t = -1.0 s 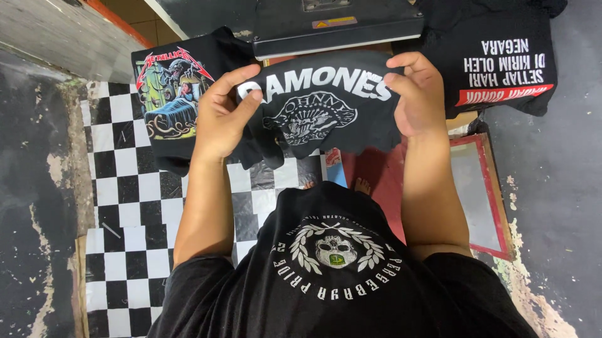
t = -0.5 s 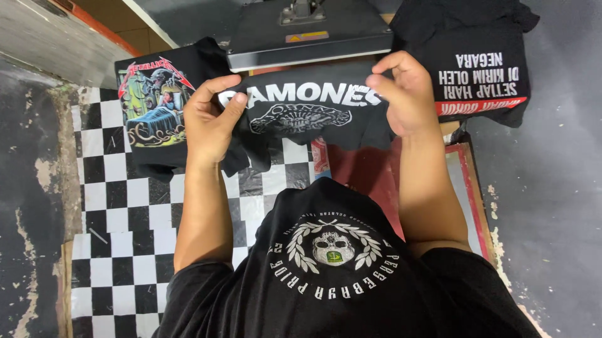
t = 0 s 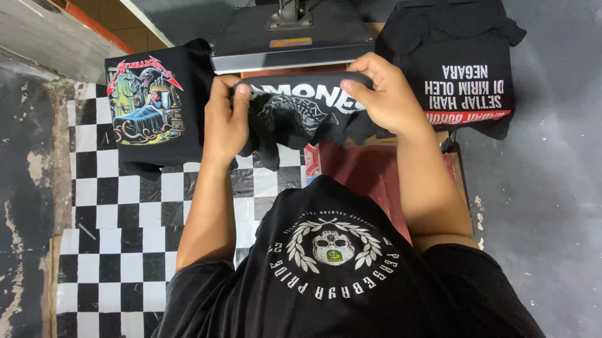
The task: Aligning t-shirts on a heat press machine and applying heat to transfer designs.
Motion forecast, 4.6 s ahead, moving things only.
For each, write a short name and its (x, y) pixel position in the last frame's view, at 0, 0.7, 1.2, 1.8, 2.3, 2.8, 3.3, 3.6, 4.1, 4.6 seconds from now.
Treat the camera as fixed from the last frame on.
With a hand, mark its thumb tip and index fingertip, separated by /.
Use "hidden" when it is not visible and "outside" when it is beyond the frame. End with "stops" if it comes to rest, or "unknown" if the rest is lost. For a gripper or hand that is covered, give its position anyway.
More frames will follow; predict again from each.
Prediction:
black Ramones t-shirt: (299, 111) (296, 123) (291, 121) (300, 120) (303, 128) (306, 128) (311, 133) (312, 135) (304, 127) (302, 120)
left hand: (242, 86)/(241, 88) (247, 85)/(239, 98) (241, 80)/(233, 92) (260, 97)/(250, 104) (266, 102)/(260, 104) (285, 97)/(281, 110) (301, 110)/(292, 103) (297, 113)/(293, 102) (277, 115)/(278, 92) (272, 106)/(272, 101)
right hand: (344, 83)/(348, 76) (328, 119)/(328, 75) (332, 115)/(330, 83) (332, 104)/(334, 87) (329, 110)/(329, 101) (314, 121)/(318, 108) (314, 115)/(334, 117) (322, 116)/(322, 110) (321, 116)/(315, 106) (333, 109)/(337, 94)

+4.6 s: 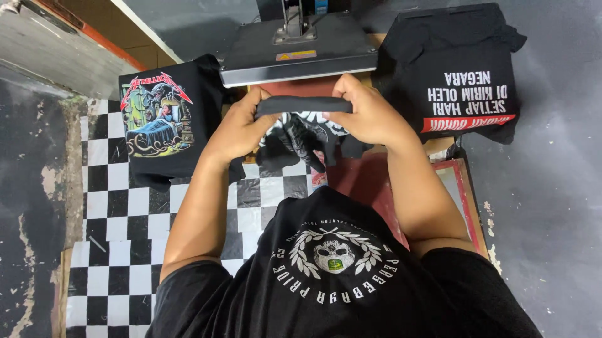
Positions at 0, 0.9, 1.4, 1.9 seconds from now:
left hand: (274, 115)/(273, 110) (275, 143)/(275, 121) (252, 120)/(245, 105) (237, 132)/(239, 113)
right hand: (332, 117)/(336, 102) (348, 126)/(357, 113) (356, 122)/(365, 103) (360, 117)/(366, 90)

